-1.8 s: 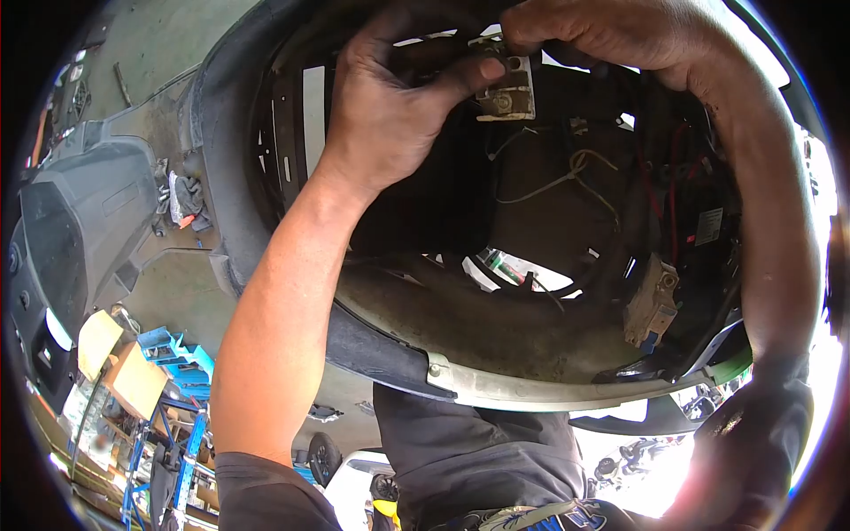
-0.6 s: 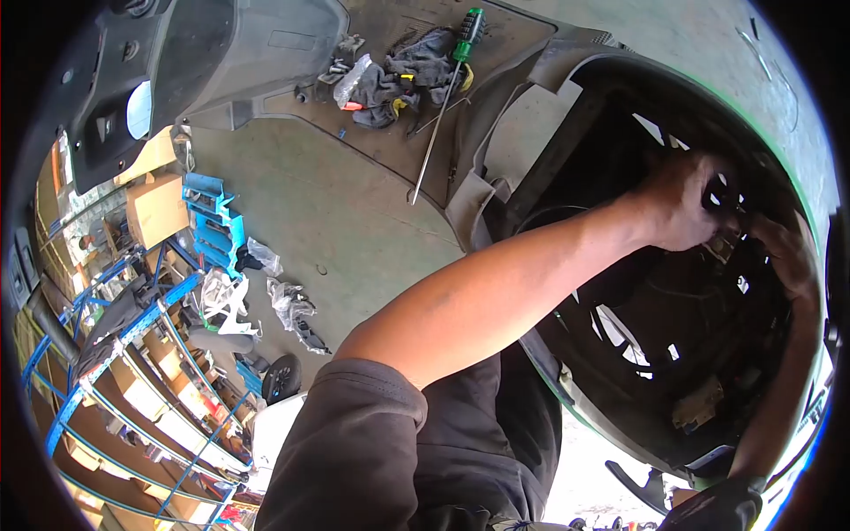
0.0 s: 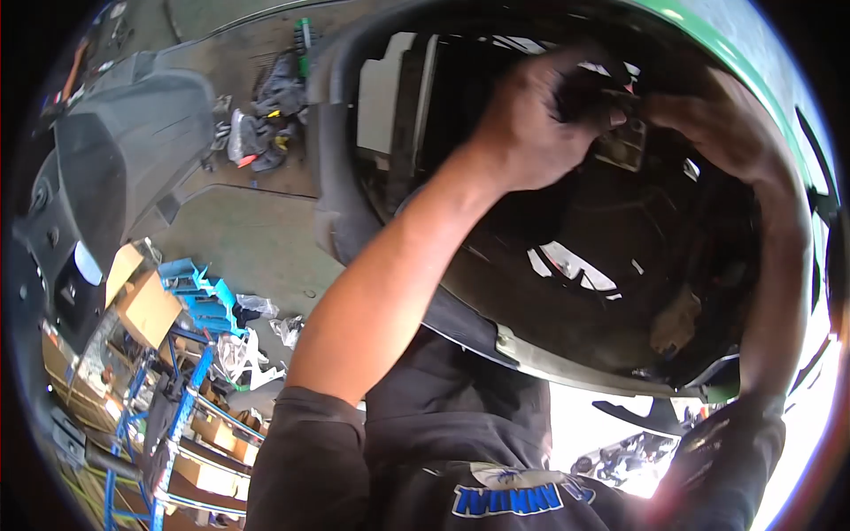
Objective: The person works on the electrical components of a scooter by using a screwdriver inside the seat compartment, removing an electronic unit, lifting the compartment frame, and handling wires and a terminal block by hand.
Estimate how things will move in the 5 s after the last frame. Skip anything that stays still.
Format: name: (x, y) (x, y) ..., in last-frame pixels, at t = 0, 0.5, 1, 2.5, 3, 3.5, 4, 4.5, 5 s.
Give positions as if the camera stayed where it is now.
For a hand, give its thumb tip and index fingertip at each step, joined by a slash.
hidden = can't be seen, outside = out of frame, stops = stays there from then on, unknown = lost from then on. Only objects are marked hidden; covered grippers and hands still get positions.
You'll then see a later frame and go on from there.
off-white terminal block: (622, 138) (651, 148) (673, 155) (630, 159) (623, 143) (640, 144) (618, 131) (635, 148) (623, 135)
long green-handled screwdriver: (304, 60) (304, 60) (304, 60) (281, 164) (270, 147) stops
grey work gloves bundle: (276, 109) (276, 109) (276, 108) (230, 96) stops
left hand: (621, 121)/(631, 80) (222, 150)/(213, 144) (245, 124)/(236, 119) (267, 134)/(262, 128) (207, 198)/(212, 196) (442, 162)/(476, 174) (599, 101)/(590, 78) (661, 120)/(667, 78) (612, 145)/(593, 97)
right hand: (658, 115)/(640, 95) (670, 124)/(683, 115) (697, 131)/(698, 106) (656, 159)/(655, 123) (656, 140)/(650, 114) (681, 134)/(678, 133) (701, 141)/(685, 124) (661, 148)/(678, 121) (637, 116)/(639, 83)

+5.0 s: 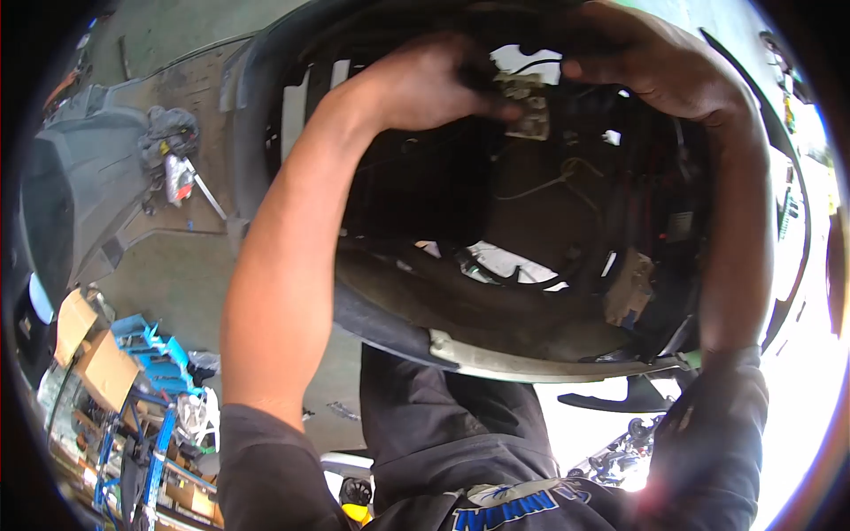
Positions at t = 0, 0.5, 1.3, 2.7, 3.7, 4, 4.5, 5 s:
left hand: (514, 117)/(493, 82) (509, 113)/(496, 72) (488, 82)/(496, 46) (492, 85)/(490, 54) (514, 83)/(513, 63) (512, 77)/(520, 65) (527, 80)/(531, 66) (523, 79)/(531, 60)
right hand: (521, 67)/(524, 43) (549, 92)/(540, 45) (528, 83)/(528, 52) (547, 80)/(535, 70) (565, 91)/(556, 90) (558, 86)/(552, 88) (569, 92)/(556, 88) (550, 87)/(525, 71)

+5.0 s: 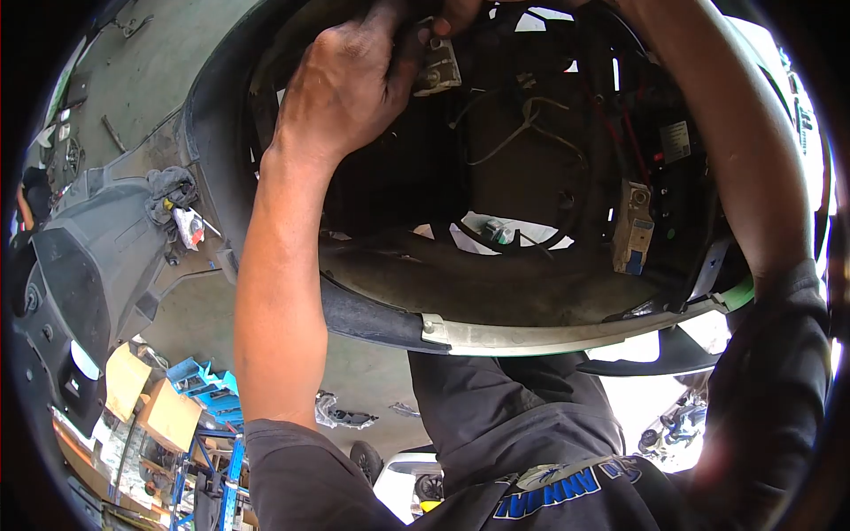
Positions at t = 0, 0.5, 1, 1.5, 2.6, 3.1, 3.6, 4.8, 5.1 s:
off-white terminal block: (437, 62) (440, 63) (432, 61) (428, 57) (430, 64) (445, 50) (416, 39) (386, 71) (382, 70)
black cable with ring terminal: hidden hidden hidden hidden hidden (437, 5) (435, 10) outside (707, 25)
left hand: (419, 38)/(423, 16) (415, 54)/(422, 32) (390, 66)/(390, 38) (408, 59)/(393, 70) (424, 55)/(430, 36) (444, 46)/(437, 35) (395, 38)/outside (353, 69)/(365, 40) (347, 68)/(365, 35)
right hand: (442, 32)/(424, 29) (452, 28)/(437, 22) (460, 31)/(445, 27) (461, 27)/outside (445, 42)/(461, 35) (479, 44)/(463, 13) (469, 45)/(469, 20) outside unknown

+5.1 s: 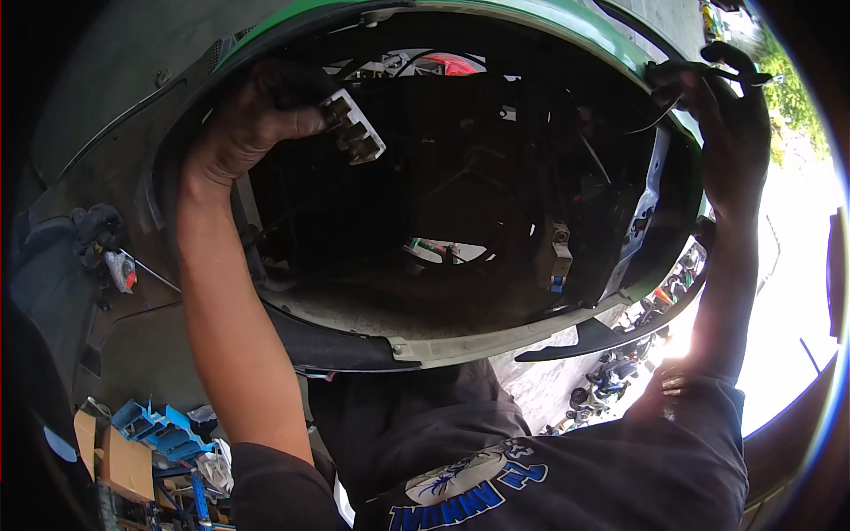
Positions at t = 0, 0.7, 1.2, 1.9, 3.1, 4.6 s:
off-white terminal block: (353, 127) (349, 123) (348, 108) (376, 96) (360, 85) (353, 86)
beige circuit breaker: (558, 258) (558, 258) (558, 258) (557, 247) (484, 232) (484, 232)
black cable with ring terminal: (653, 117) (534, 36) stops
left hand: (320, 124)/(336, 85) (316, 121)/(327, 75) (315, 104)/(324, 57) (336, 76)/(344, 71) (318, 73)/(325, 26) (298, 80)/(304, 74)
right hand: (694, 72)/(685, 60) (584, 231)/(576, 224) (584, 238)/(571, 183) (576, 240)/(579, 206) (376, 80)/(370, 63) (391, 94)/(383, 84)

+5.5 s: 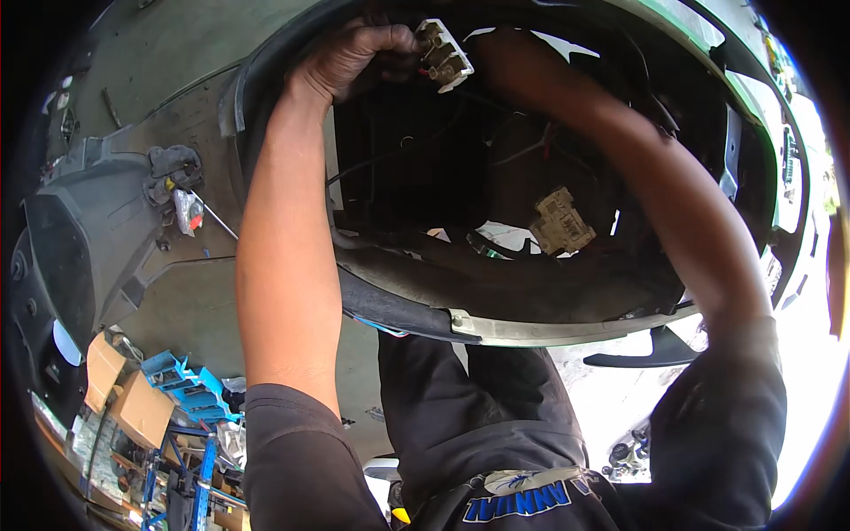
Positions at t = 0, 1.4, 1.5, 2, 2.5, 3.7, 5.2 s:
off-white terminal block: (442, 56) (490, 81) (490, 77) (502, 71) (505, 84) (500, 87) (497, 91)
black cable with coloured wire ends: (341, 174) hidden hidden hidden hidden hidden (328, 232)
left hand: (393, 45)/(402, 37) (477, 71)/(485, 49) (475, 68)/(487, 45) (509, 49)/(510, 6) (496, 66)/(496, 43) (496, 66)/(494, 16) (408, 116)/(415, 95)
right hand: (480, 67)/(477, 59) (501, 50)/(508, 59) (496, 33)/(501, 48) (547, 46)/(540, 30) (546, 56)/(548, 58) (542, 70)/(545, 59) (531, 62)/(497, 31)

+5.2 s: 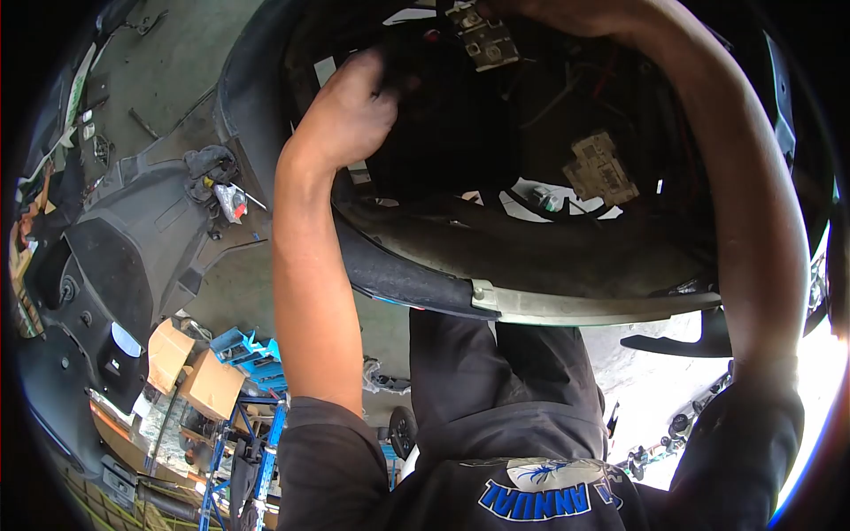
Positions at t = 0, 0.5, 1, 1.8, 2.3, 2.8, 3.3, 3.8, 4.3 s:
black cable with coloured wire ends: (339, 212) (355, 242) (375, 278) (377, 281) (377, 281) (376, 280) (374, 282) (373, 280) (375, 274)

